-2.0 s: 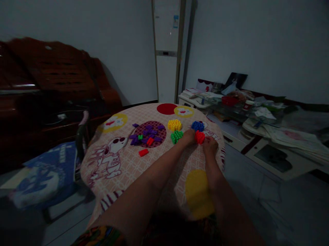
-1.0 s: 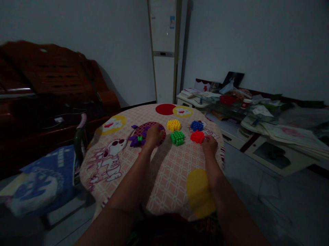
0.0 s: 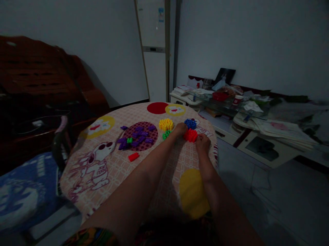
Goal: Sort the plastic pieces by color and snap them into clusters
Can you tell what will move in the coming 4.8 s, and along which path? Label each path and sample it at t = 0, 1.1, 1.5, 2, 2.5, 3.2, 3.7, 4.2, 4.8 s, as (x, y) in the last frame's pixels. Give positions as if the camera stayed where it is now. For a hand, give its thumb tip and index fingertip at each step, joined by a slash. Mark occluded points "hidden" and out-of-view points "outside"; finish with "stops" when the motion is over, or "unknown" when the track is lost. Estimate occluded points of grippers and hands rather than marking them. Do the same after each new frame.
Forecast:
red plastic piece: (134, 156) (146, 150) (184, 136) hidden hidden hidden hidden hidden hidden
small green plastic piece: (130, 141) (130, 141) (130, 141) (130, 141) (130, 141) hidden hidden (159, 134) (173, 128)
left hand: (186, 128)/(185, 130) (146, 150)/(147, 149) (184, 139)/(185, 140) (189, 140)/(190, 138) (187, 141)/(189, 137) (140, 136)/(142, 132) (132, 139)/(133, 137) (154, 132)/(156, 129) (172, 126)/(172, 125)

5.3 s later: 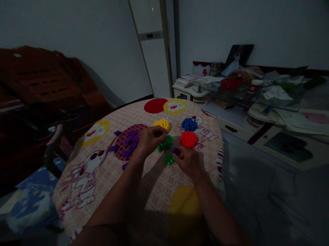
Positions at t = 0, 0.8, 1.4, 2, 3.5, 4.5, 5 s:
green plastic chunk: (169, 159) (169, 159) (168, 158) (162, 149) hidden hidden hidden
purple plastic piece: (176, 151) (164, 161) (154, 168) stops
left hand: (167, 136)/(167, 135) (172, 142)/(173, 141) (154, 134)/(157, 132) (159, 136)/(163, 139) (156, 137)/(163, 133) unknown
right hand: (174, 153)/(176, 151) (176, 153)/(176, 155) (169, 162)/(174, 157) (167, 153)/(167, 147) (175, 153)/(179, 143) (177, 160)/(177, 154) (176, 161)/(177, 155)

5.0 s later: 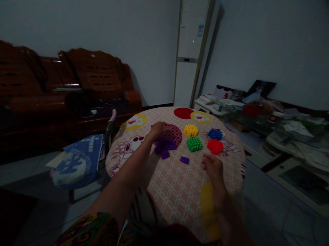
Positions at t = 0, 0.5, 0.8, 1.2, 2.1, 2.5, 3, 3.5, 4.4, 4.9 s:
purple plastic piece: (165, 154) (165, 154) (165, 154) (165, 154) (165, 154) (165, 154) (165, 154) (165, 154) (165, 154) (171, 161)
left hand: (168, 131)/(167, 126) (158, 132)/(160, 131) (155, 137)/(161, 136) (166, 138)/(173, 136) (147, 137)/(148, 135) (149, 142)/(149, 143) (152, 142)/(150, 142) unknown

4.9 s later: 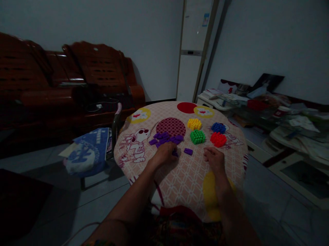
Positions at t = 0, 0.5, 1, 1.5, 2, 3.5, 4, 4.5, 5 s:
purple plastic piece: (175, 152) (202, 155) (203, 153) (208, 149) stops
purple plastic piece: (177, 139) (177, 139) (177, 139) (177, 139) (177, 139) (195, 145) (204, 149) hidden hidden
left hand: (176, 158)/(177, 152) (199, 157)/(204, 154) (198, 153)/(201, 148) (190, 149)/(193, 146) (166, 133)/(168, 128) (191, 145)/(192, 144) (201, 154)/(205, 147) (202, 153)/(208, 149) (190, 145)/(191, 147)
right hand: (206, 151)/(204, 150) (203, 153)/(199, 148) (204, 154)/(202, 149) (208, 151)/(209, 152) (208, 151)/(209, 151) (216, 147)/(211, 153) (217, 148)/(211, 151) (215, 147)/(212, 155) (217, 148)/(212, 152)

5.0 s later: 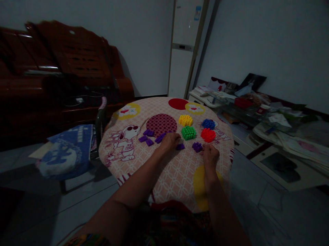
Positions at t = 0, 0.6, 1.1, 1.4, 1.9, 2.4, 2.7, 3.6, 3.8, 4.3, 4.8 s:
purple plastic piece: (180, 147) (190, 145) (192, 146) hidden hidden hidden hidden hidden hidden hidden hidden
purple plastic piece: (170, 135) (170, 135) (170, 135) (170, 135) (174, 133) (177, 131) (186, 142) (191, 147) hidden hidden hidden
purple plastic piece: hidden hidden hidden hidden hidden hidden (166, 138) hidden hidden (172, 134) (186, 144)
left hand: (181, 141)/(181, 143) (188, 148)/(191, 146) (193, 153)/(194, 147) (194, 152)/(194, 146) (178, 137)/(180, 132) (178, 136)/(178, 130) (188, 146)/(188, 141) (172, 135)/(172, 130) (167, 136)/(165, 134) (173, 136)/(172, 134) (187, 151)/(188, 143)

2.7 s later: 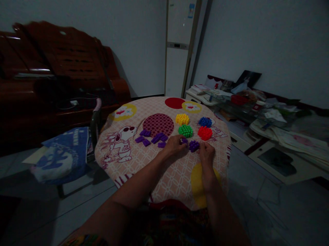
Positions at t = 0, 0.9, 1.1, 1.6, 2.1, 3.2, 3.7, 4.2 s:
purple plastic piece: (184, 141) (189, 146) hidden hidden hidden hidden hidden hidden
purple plastic piece: (163, 137) hidden hidden (169, 133) (183, 142) hidden hidden hidden
purple plastic piece: (145, 133) (145, 133) (145, 133) (145, 133) (145, 133) (151, 132) (164, 140) (184, 141)
left hand: (185, 145)/(185, 140) (169, 135)/(169, 129) (164, 136)/(162, 133) (170, 135)/(169, 134) (185, 150)/(185, 142) (154, 135)/(154, 132) (167, 135)/(168, 136) (186, 143)/(185, 141)

